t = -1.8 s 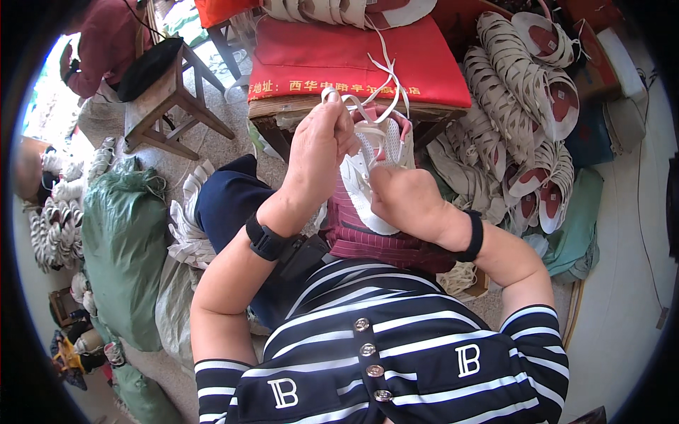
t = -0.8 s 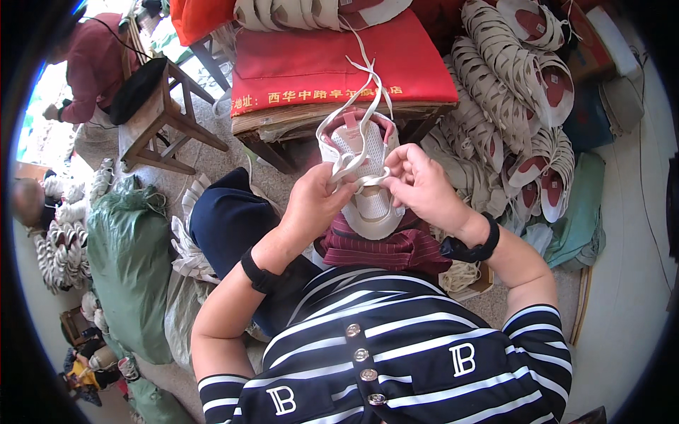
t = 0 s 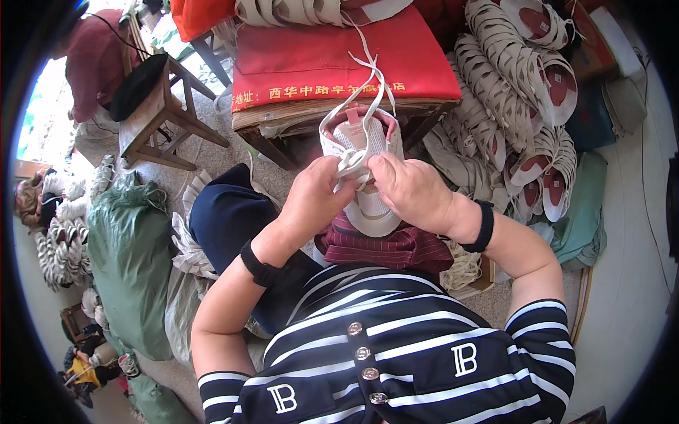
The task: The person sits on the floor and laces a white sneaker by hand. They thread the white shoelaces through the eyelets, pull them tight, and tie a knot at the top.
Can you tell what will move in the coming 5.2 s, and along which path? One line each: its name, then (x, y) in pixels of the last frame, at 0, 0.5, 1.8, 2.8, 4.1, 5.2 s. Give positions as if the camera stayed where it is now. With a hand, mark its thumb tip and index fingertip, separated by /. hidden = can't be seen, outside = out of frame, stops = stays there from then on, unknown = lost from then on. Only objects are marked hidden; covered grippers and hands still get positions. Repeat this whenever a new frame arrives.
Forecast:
white shoelace: (354, 161) (358, 160) (350, 132) (343, 156) (349, 158) (346, 164)
left hand: (350, 180)/(343, 175) (348, 175)/(342, 176) (303, 90)/(315, 160) (314, 149)/(335, 177) (342, 184)/(335, 180) (298, 93)/(313, 143)
right hand: (383, 185)/(372, 164) (405, 173)/(394, 159) (389, 197)/(390, 183) (384, 188)/(382, 179) (387, 219)/(391, 214) (395, 180)/(398, 173)

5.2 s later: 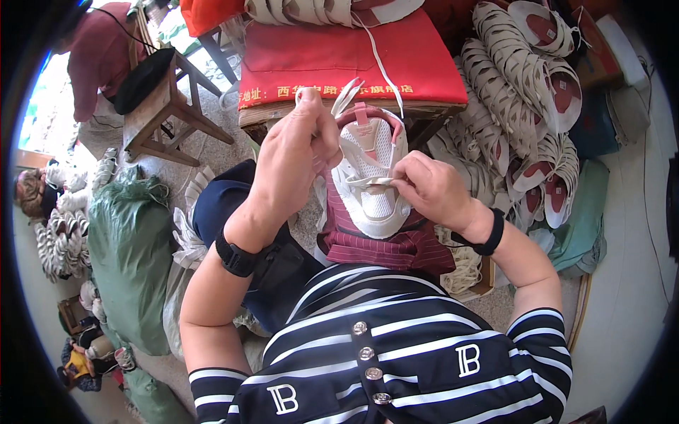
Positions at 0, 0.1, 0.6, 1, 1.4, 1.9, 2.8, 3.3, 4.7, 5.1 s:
white shoelace: (352, 164) (345, 157) (360, 169) (352, 149) (370, 166) (374, 167) (371, 175) (366, 176) (370, 170) (369, 167)
left hand: (307, 92)/(321, 143) (279, 91)/(289, 136) (331, 68)/(343, 153) (262, 70)/(300, 89) (153, 142)/(157, 152) (114, 172)/(116, 160) (339, 167)/(342, 174) (341, 172)/(344, 179) (347, 168)/(338, 163) (375, 168)/(370, 170)
right hand: (400, 182)/(402, 176) (391, 205)/(393, 198) (391, 224)/(384, 210) (376, 152)/(357, 134) (547, 90)/(522, 72) (601, 103)/(597, 91) (401, 166)/(405, 167) (394, 167)/(395, 162) (392, 157)/(400, 152) (374, 167)/(377, 170)

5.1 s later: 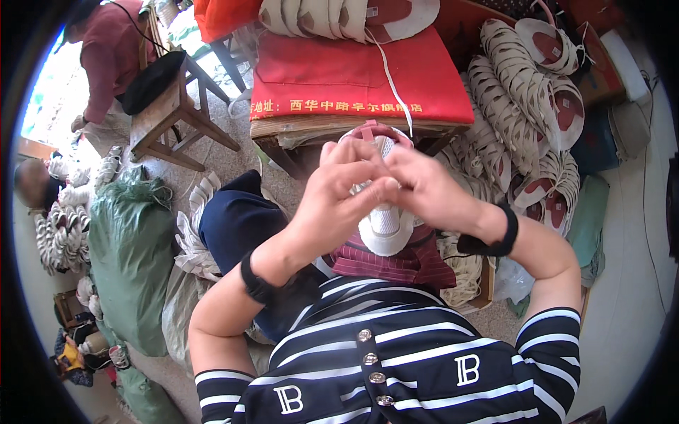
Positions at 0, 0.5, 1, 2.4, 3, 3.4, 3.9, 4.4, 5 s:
white shoelace: (379, 184) (362, 193) (362, 194) (356, 188) (380, 196) (394, 185) (391, 185) (380, 185) (382, 187)
left hand: (385, 187)/(380, 188) (317, 160)/(330, 172) (324, 166)/(335, 179) (329, 171)/(336, 168) (363, 180)/(356, 176) (364, 182)/(364, 168) (366, 176)/(371, 155) (366, 175)/(367, 168) (368, 173)/(367, 165)
right hand: (383, 184)/(386, 188) (391, 173)/(392, 165) (385, 172)/(385, 166) (372, 170)/(363, 161) (333, 153)/(329, 152) (351, 114)/(349, 112) (384, 139)/(381, 128) (400, 177)/(401, 165) (392, 174)/(397, 165)

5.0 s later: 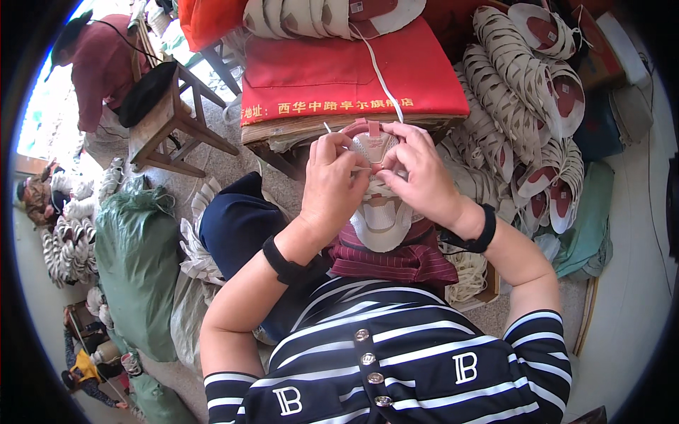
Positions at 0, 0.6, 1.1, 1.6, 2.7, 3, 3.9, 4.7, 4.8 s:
white shoelace: (377, 185) (379, 177) (388, 173) (390, 173) (369, 180) stops
left hand: (362, 172)/(360, 164) (372, 194)/(367, 180) (351, 182)/(337, 190) (344, 180)/(342, 172) (280, 172)/(283, 161) (227, 173)/(231, 167) (197, 186)/(202, 184) (171, 157)/(182, 165) (162, 164)/(168, 168)
right hand: (387, 172)/(391, 163) (411, 130)/(407, 135) (502, 105)/(504, 108) (598, 111)/(598, 118) (389, 182)/(390, 185) (417, 181)/(417, 192) (391, 172)/(392, 166) (404, 153)/(401, 152) (411, 152)/(406, 150)

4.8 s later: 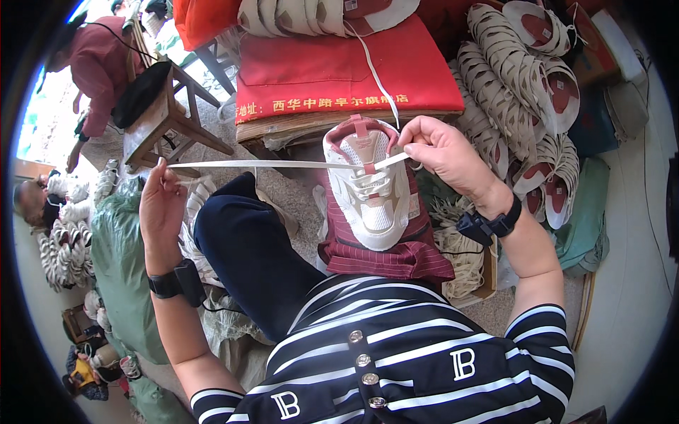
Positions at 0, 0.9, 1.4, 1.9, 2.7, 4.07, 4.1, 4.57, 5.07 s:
left hand: (158, 163)/(164, 167) (346, 179)/(341, 165) (345, 172)/(343, 164) (311, 179)/(311, 172) (182, 200)/(182, 192) (344, 167)/(345, 150) (346, 167)/(348, 151) (335, 174)/(336, 162) (365, 159)/(363, 159)
right hand: (406, 148)/(401, 146) (397, 167)/(404, 171) (387, 170)/(393, 170) (427, 174)/(424, 172) (527, 148)/(524, 142) (398, 169)/(394, 162) (399, 166)/(395, 157) (399, 164)/(402, 153) (379, 149)/(383, 152)

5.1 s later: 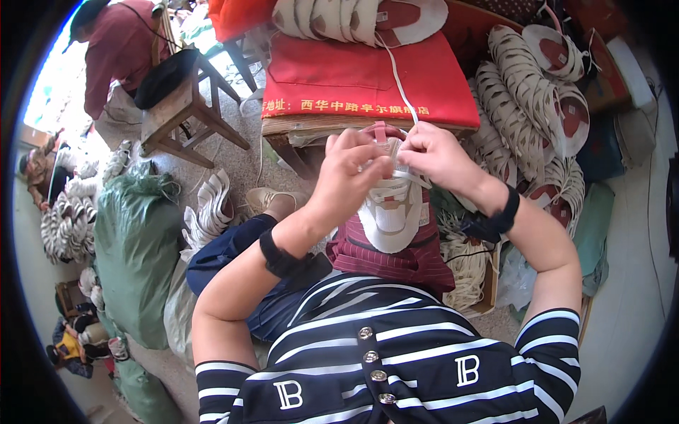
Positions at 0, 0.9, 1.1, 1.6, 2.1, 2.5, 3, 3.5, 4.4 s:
left hand: (385, 163)/(382, 163) (351, 124)/(353, 135) (265, 131)/(265, 147) (336, 146)/(353, 165) (345, 165)/(351, 180) (349, 167)/(341, 174) (347, 167)/(350, 154) (363, 151)/(361, 152) (331, 209)/(319, 201)
right hand: (397, 156)/(400, 158) (430, 107)/(416, 102) (477, 119)/(471, 106) (422, 163)/(423, 161) (412, 169)/(410, 156) (411, 163)/(406, 148) (417, 160)/(407, 150) (397, 153)/(404, 153) (401, 177)/(403, 171)

